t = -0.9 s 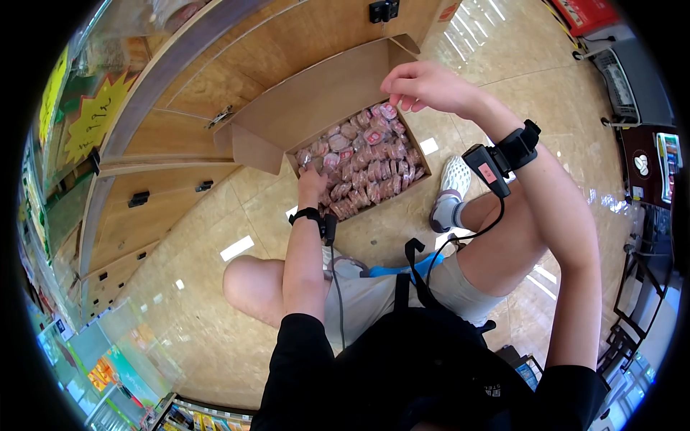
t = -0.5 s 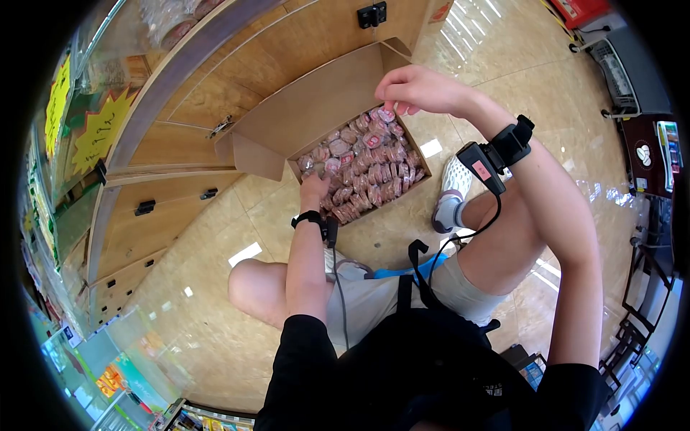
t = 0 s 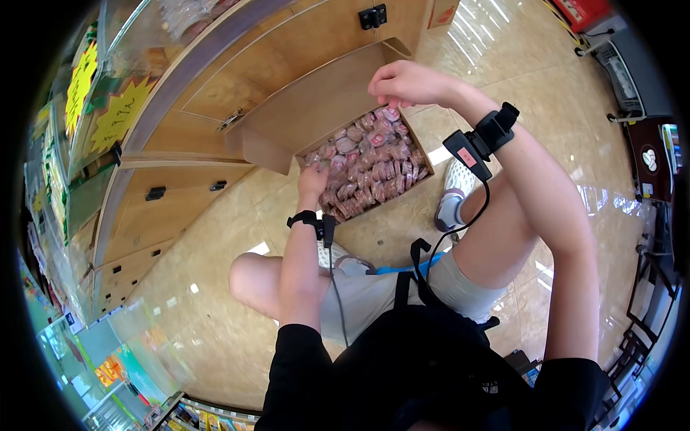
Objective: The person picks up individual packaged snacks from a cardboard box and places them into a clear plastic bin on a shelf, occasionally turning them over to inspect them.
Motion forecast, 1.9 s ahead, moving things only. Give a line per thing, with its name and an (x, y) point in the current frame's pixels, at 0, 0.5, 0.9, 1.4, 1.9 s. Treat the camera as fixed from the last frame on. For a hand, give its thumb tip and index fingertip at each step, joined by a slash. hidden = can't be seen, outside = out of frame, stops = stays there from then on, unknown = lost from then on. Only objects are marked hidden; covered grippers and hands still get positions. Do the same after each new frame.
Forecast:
small clear-wrapped pink snack: (321, 167) (325, 154) (320, 141) (302, 121) (303, 119)
left hand: (327, 168)/(319, 163) (322, 156)/(318, 149) (302, 150)/(310, 140) (269, 132)/(297, 121) (266, 130)/(297, 119)
right hand: (376, 91)/(378, 98) (350, 100)/(355, 105) (349, 116)/(350, 116) (341, 126)/(324, 101) (320, 111)/(312, 100)

